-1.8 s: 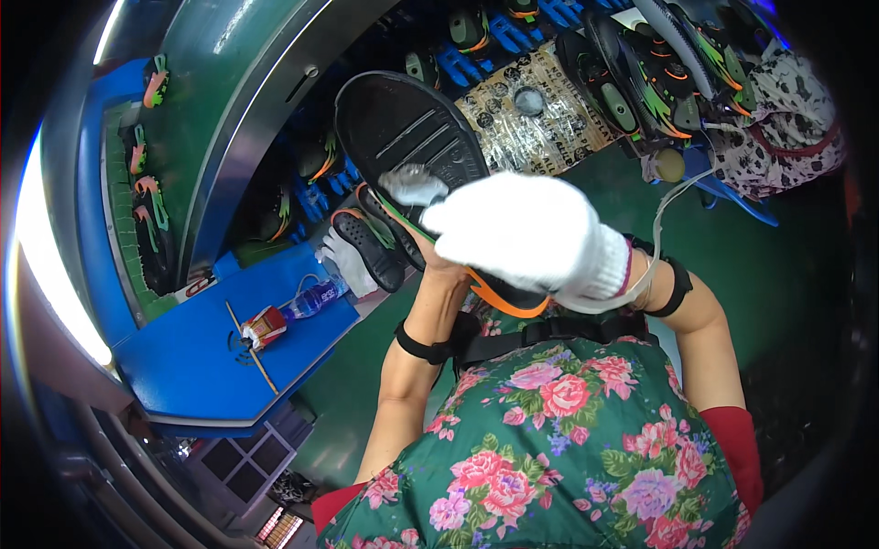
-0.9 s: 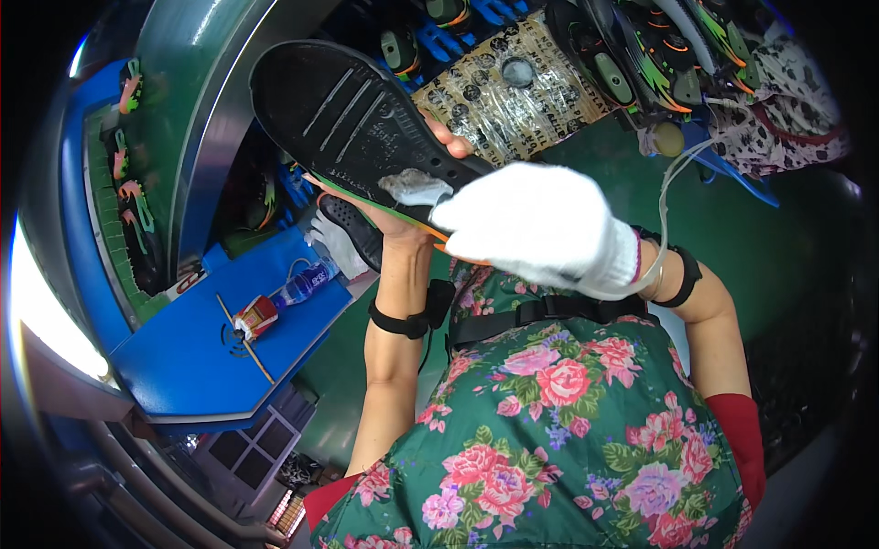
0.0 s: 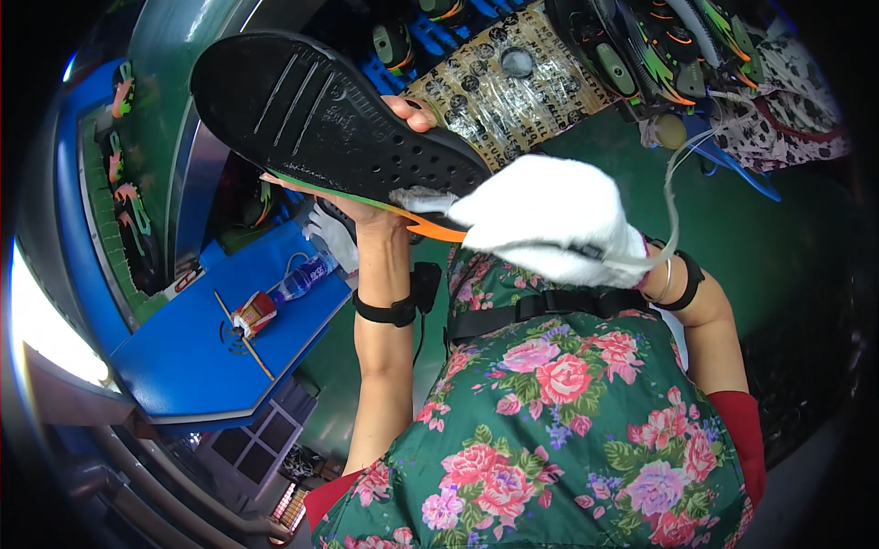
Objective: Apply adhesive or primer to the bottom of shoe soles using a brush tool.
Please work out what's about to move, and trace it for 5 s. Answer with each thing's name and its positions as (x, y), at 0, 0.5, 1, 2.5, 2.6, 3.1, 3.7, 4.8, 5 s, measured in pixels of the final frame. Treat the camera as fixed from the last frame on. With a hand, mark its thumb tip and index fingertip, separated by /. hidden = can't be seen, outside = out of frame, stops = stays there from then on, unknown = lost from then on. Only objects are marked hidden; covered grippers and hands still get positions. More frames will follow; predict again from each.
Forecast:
adhesive brush with feed tube: (434, 202) (441, 200) (446, 209) (461, 271) (456, 251) (466, 234) (460, 239) (427, 104) (410, 56)
black sole with orange-green trim: (341, 133) (326, 133) (325, 123) (400, 106) (399, 108) (467, 107) (452, 134) (447, 139) (454, 145)
left hand: (267, 190)/(378, 100) (263, 187)/(375, 103) (248, 196)/(363, 92) (274, 112)/(435, 50) (278, 107)/(439, 51) (357, 65)/(469, 70) (381, 88)/(465, 91) (383, 173)/(461, 121) (408, 167)/(481, 122)
right hand: (494, 249)/(477, 241) (507, 235)/(494, 226) (507, 251)/(485, 243) (532, 270)/(519, 262) (531, 261)/(518, 252) (526, 269)/(503, 270) (523, 231)/(508, 223) (504, 173)/(466, 151) (487, 153)/(436, 129)

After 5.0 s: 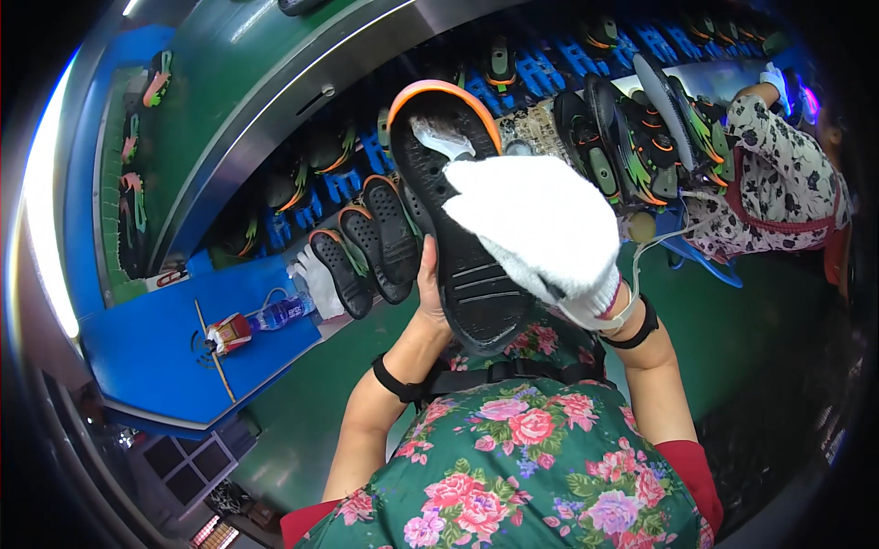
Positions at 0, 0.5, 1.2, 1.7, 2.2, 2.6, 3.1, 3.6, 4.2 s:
adhesive brush with feed tube: (450, 144) (414, 223) (408, 255) (416, 288) (424, 267) (425, 284) (414, 346) (454, 167) (527, 227)
black sole with orange-green trim: (453, 220) (441, 201) (374, 178) (363, 182) (371, 170) (423, 180) (442, 175) (446, 225) (318, 249)
left hand: (410, 231)/(479, 203) (402, 226)/(471, 203) (344, 202)/(432, 147) (328, 203)/(405, 140) (325, 204)/(426, 153) (354, 187)/(439, 168) (370, 182)/(434, 175) (401, 224)/(471, 220) (285, 284)/(331, 235)
right hand: (490, 234)/(458, 208) (477, 270)/(451, 251) (459, 290)/(440, 269) (466, 322)/(451, 311) (471, 313)/(461, 307) (479, 318)/(452, 320) (475, 338)/(464, 332) (492, 231)/(470, 221) (570, 230)/(568, 207)

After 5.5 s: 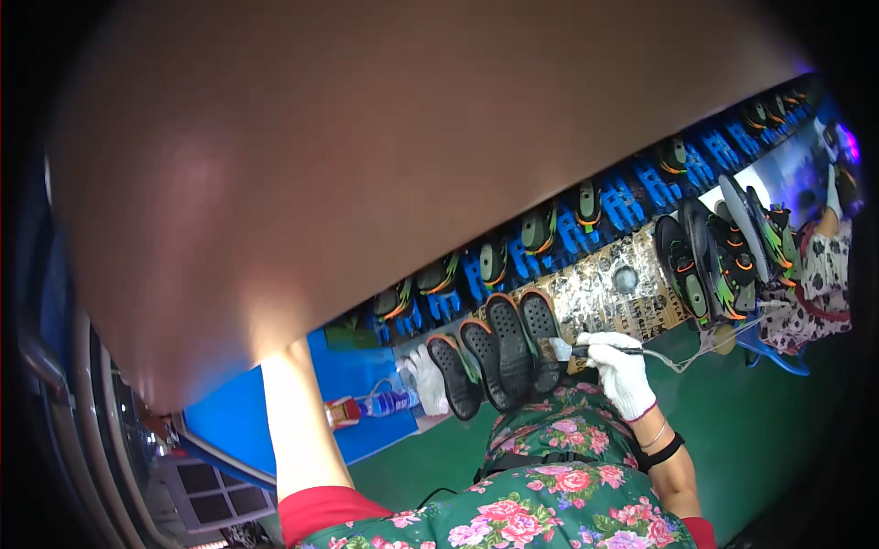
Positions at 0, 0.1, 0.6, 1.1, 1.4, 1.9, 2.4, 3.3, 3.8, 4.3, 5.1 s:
adhesive brush with feed tube: (566, 350) (572, 349) (586, 345) (637, 341) (631, 344) (634, 350) (615, 351) (558, 316) (556, 335) (554, 355) (562, 354)
black sole with orange-green trim: hidden hidden (408, 124) (404, 134) (401, 141) (395, 153) stops
black sole with orange-green trim: hidden hidden (521, 16) (509, 6) outside (514, 168) (572, 311) (571, 358) (580, 362) (564, 332) (544, 350)
left hand: (289, 194)/(283, 184) (303, 188)/(301, 181) (411, 105)/(418, 63) (538, 43)/(455, 24) (510, 22)/(492, 16) (452, 212)/(440, 174) (540, 320)/(552, 313) (498, 353)/(552, 313) (516, 362)/(583, 323) (538, 351)/(592, 329) (520, 346)/(565, 330)
right hand: (596, 351)/(592, 337) (601, 353)/(597, 338) (614, 346)/(608, 333) (657, 352)/(656, 338) (653, 354)/(650, 344) (659, 358)/(653, 342) (660, 370)/(655, 347) (604, 366)/(594, 351) unknown

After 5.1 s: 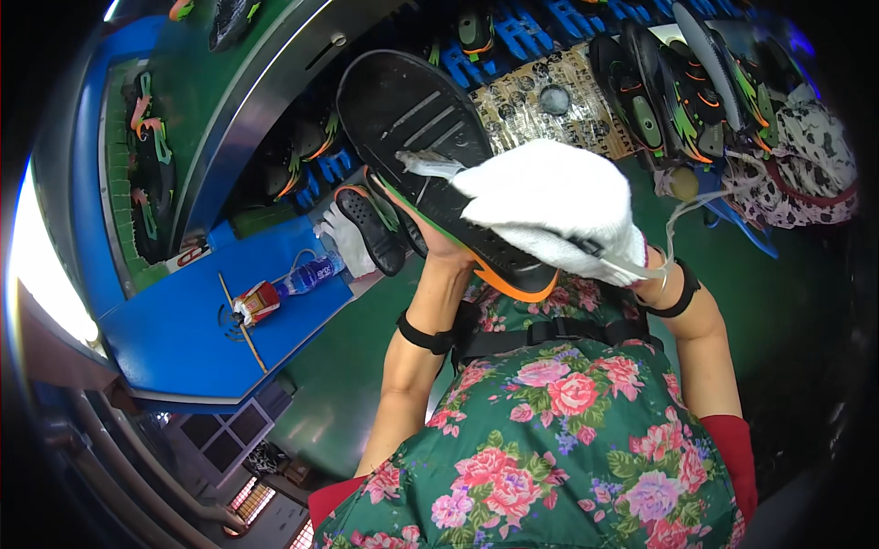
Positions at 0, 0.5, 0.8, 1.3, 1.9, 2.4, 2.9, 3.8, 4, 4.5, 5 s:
adhesive brush with feed tube: (439, 167) (446, 225) (447, 234) (459, 227) (466, 230) (474, 227) (443, 245) (497, 226) (502, 221) (505, 230) (499, 224)
black sole with orange-green trim: (437, 172) (422, 149) (401, 147) (383, 144) (368, 145) (357, 133) (373, 132) (396, 114) (395, 109) (405, 105) (424, 116)
left hand: (413, 174)/(474, 150) (347, 186)/(481, 148) (324, 193)/(449, 133) (301, 199)/(430, 130) (290, 205)/(425, 130) (311, 164)/(427, 122) (287, 196)/(429, 118) (299, 166)/(453, 101) (301, 160)/(450, 101) (292, 151)/(466, 93) (305, 136)/(462, 88)
right hand: (504, 240)/(476, 220) (500, 269)/(474, 256) (507, 273)/(487, 256) (508, 276)/(493, 263) (524, 264)/(511, 256) (529, 271)/(515, 260) (510, 292)/(491, 280) (546, 253)/(540, 236) (556, 260)/(550, 247) (551, 277)/(543, 269) (549, 254)/(546, 244)

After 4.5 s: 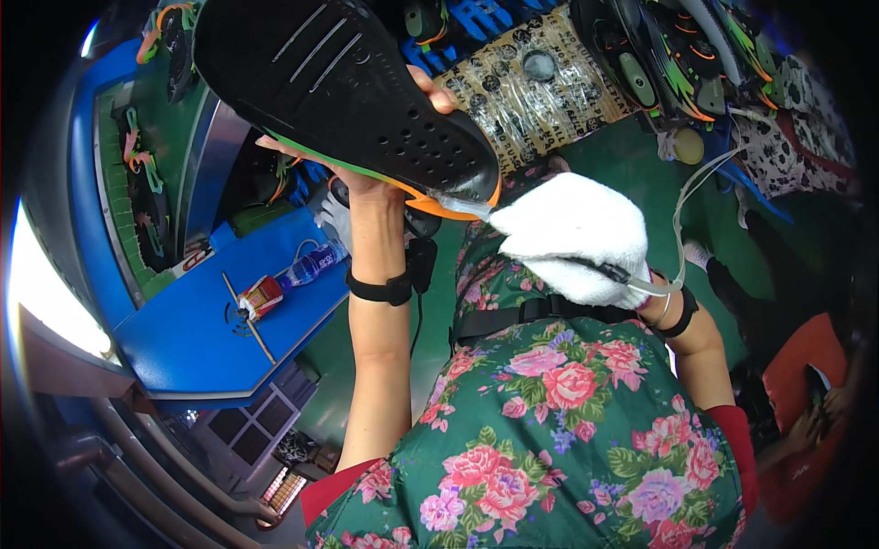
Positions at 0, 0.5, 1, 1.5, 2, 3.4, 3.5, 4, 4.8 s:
adhesive brush with feed tube: (467, 207) (458, 202) (452, 232) (440, 224) (438, 139) (380, 183) (381, 168) (383, 196) (401, 244)
black sole with orange-green trim: (350, 99) (376, 104) (434, 113) (478, 129) (455, 149) (429, 142) (423, 143) (368, 144) (336, 139)
left hand: (255, 162)/(408, 76) (269, 145)/(406, 71) (319, 97)/(455, 64) (405, 76)/(475, 95) (418, 146)/(456, 127) (403, 166)/(465, 129) (396, 170)/(458, 130) (338, 189)/(404, 117) (300, 179)/(348, 86)
right hand: (524, 251)/(509, 245) (517, 228)/(509, 218) (509, 274)/(488, 269) (504, 265)/(476, 268) (495, 159)/(478, 145) (463, 214)/(418, 195) (463, 206)/(421, 185) (452, 249)/(411, 229) (479, 264)/(443, 255)

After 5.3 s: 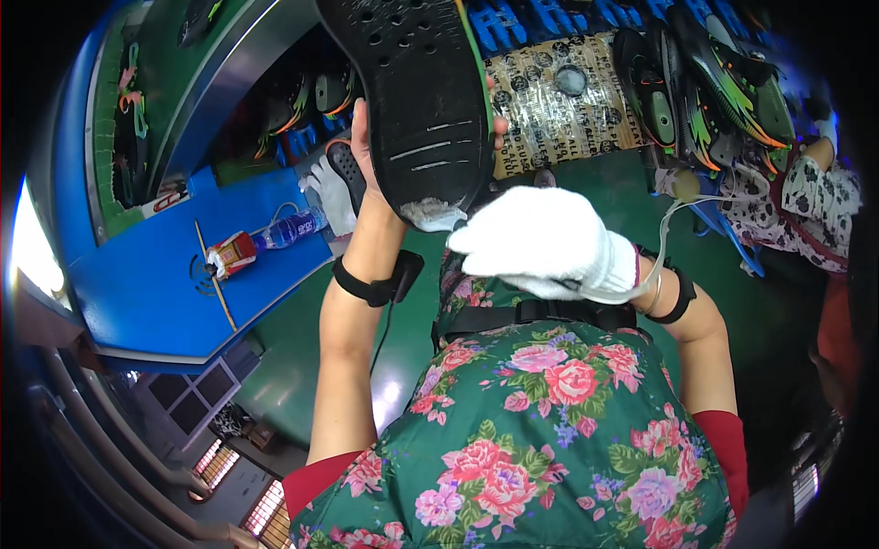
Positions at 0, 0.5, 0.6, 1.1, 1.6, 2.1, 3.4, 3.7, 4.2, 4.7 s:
adhesive brush with feed tube: (444, 218) (439, 266) (444, 202) (454, 264) (465, 160) (480, 153) (545, 138) (576, 155) (581, 143) (510, 128)
black sole with orange-green trim: (423, 96) (465, 105) (462, 106) (481, 102) (396, 158) (129, 100) stops
left hand: (345, 102)/(479, 81) (372, 102)/(452, 91) (380, 99)/(452, 88) (410, 100)/(463, 90) (330, 214)/(441, 160) (141, 187)/(168, 135) unknown
right hand: (498, 262)/(472, 257) (514, 287)/(492, 279) (513, 254)/(489, 246) (523, 264)/(508, 255) (537, 172)/(532, 155) (526, 152)/(513, 128) (593, 154)/(583, 130) (615, 181)/(612, 159) (627, 172)/(613, 144) (587, 168)/(572, 118)

